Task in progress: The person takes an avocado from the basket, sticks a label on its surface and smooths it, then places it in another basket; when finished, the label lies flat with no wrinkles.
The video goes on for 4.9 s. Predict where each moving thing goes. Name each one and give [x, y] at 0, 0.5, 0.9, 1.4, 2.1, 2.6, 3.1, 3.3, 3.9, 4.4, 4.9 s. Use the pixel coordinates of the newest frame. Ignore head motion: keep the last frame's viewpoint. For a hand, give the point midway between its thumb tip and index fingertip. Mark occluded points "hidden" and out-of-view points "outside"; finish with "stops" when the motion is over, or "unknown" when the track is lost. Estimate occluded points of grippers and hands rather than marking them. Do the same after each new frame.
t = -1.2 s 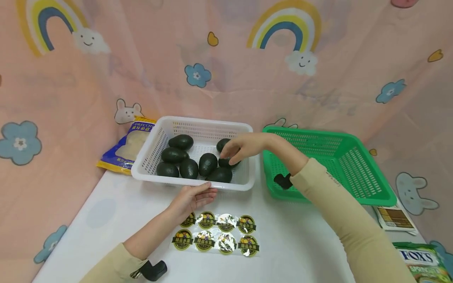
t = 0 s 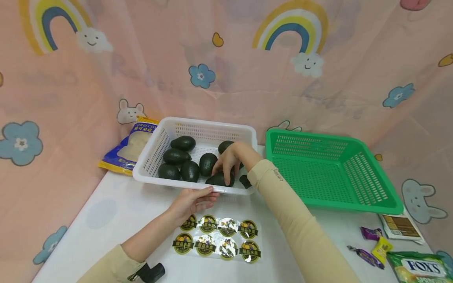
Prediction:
dark green avocado: [221, 179] [221, 179] [226, 163] [258, 169] [284, 223] [285, 224] [285, 226] [286, 226] [286, 226] [282, 229] [284, 224]
left hand: [216, 190] [216, 190] [216, 189] [216, 189] [216, 189] [216, 189] [216, 188] [216, 188] [219, 191] [230, 229] [241, 219]
right hand: [220, 181] [222, 182] [224, 165] [256, 168] [283, 223] [283, 224] [281, 225] [280, 226] [280, 224] [263, 229] [261, 227]

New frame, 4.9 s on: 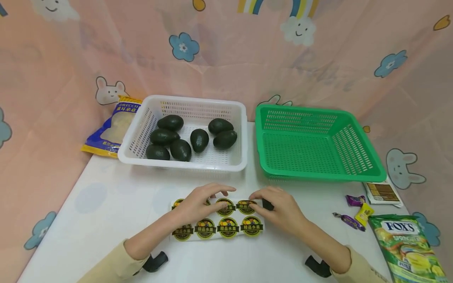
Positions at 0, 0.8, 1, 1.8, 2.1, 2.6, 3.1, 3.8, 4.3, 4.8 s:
dark green avocado: [269, 204] [269, 204] [269, 204] [278, 199] [277, 201] [276, 202] [280, 206] [278, 163] [281, 166] [281, 166]
round gold and black label: [246, 206] [266, 207] [276, 205] [276, 201] [277, 203] [274, 201] [277, 205] [284, 163] [280, 163] [280, 163]
left hand: [232, 199] [259, 206] [268, 204] [268, 202] [271, 201] [278, 204] [280, 208] [290, 159] [266, 169] [211, 171]
right hand: [251, 204] [275, 201] [286, 198] [282, 192] [278, 192] [279, 197] [298, 180] [299, 182] [300, 182] [282, 188]

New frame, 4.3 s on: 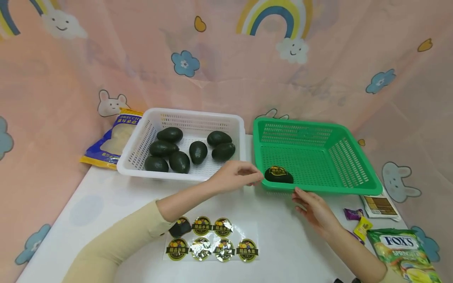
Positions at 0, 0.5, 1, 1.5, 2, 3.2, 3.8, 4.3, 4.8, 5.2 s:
dark green avocado: [224, 152] [224, 152] [224, 152] [223, 152] [220, 170] [231, 157] [266, 214] [268, 213] [268, 210] [268, 215]
left hand: [264, 179] [209, 182] [206, 180] [206, 180] [205, 180] [206, 180] [206, 179] [215, 193] [218, 227] [218, 230]
right hand: [297, 193] [279, 198] [222, 155] [219, 148] [214, 163] [224, 156] [262, 216] [266, 213] [265, 210] [264, 216]

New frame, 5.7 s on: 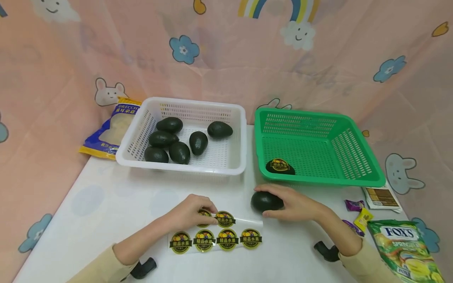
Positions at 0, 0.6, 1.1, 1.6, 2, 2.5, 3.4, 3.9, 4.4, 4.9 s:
dark green avocado: [267, 202] [267, 194] [267, 194] [267, 194] [267, 194] [268, 194] [266, 200] [274, 206] [279, 150] [273, 145]
round gold and black label: [225, 219] [232, 219] [245, 209] [256, 202] [266, 197] [266, 195] [263, 201] [271, 204] [281, 150] [271, 143]
round gold and black label: [204, 216] [211, 216] [212, 219] [211, 222] stops
left hand: [219, 222] [228, 220] [232, 223] [248, 204] [258, 201] [257, 201] [267, 204] [275, 205] [283, 148] [276, 167]
right hand: [260, 203] [244, 220] [257, 209] [269, 206] [279, 202] [279, 195] [274, 194] [303, 183] stops

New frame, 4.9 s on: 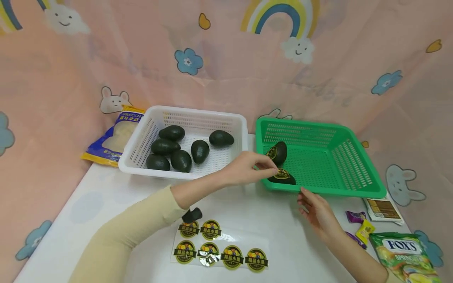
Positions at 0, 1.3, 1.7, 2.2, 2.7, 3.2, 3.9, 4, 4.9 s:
dark green avocado: [200, 151] [200, 151] [198, 152] [205, 165] [206, 168] [208, 169] [226, 157] [236, 170] [256, 215]
left hand: [277, 174] [202, 180] [202, 181] [202, 181] [202, 181] [201, 182] [202, 181] [202, 181] [214, 217]
right hand: [303, 192] [199, 142] [194, 147] [201, 164] [201, 163] [200, 171] [218, 159] [229, 173] [251, 214]

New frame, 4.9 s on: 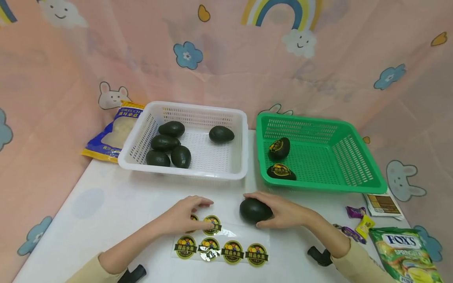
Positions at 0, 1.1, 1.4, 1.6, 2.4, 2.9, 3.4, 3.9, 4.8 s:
dark green avocado: [256, 211] [254, 207] [254, 207] [254, 207] [257, 207] [258, 208] [257, 210] [300, 153] [316, 175]
clear sticker backing sheet: [222, 239] [245, 239] [243, 254] stops
round gold and black label: [211, 226] [230, 227] [250, 209] [251, 211] [256, 207] [257, 209] [257, 210] [301, 151] hidden
left hand: [214, 213] [225, 235] [230, 232] [241, 213] [246, 211] [247, 211] [261, 215] [306, 156] [277, 187]
right hand: [251, 211] [244, 225] [261, 212] [262, 213] [269, 206] [260, 207] [280, 190] [299, 188] [300, 189]

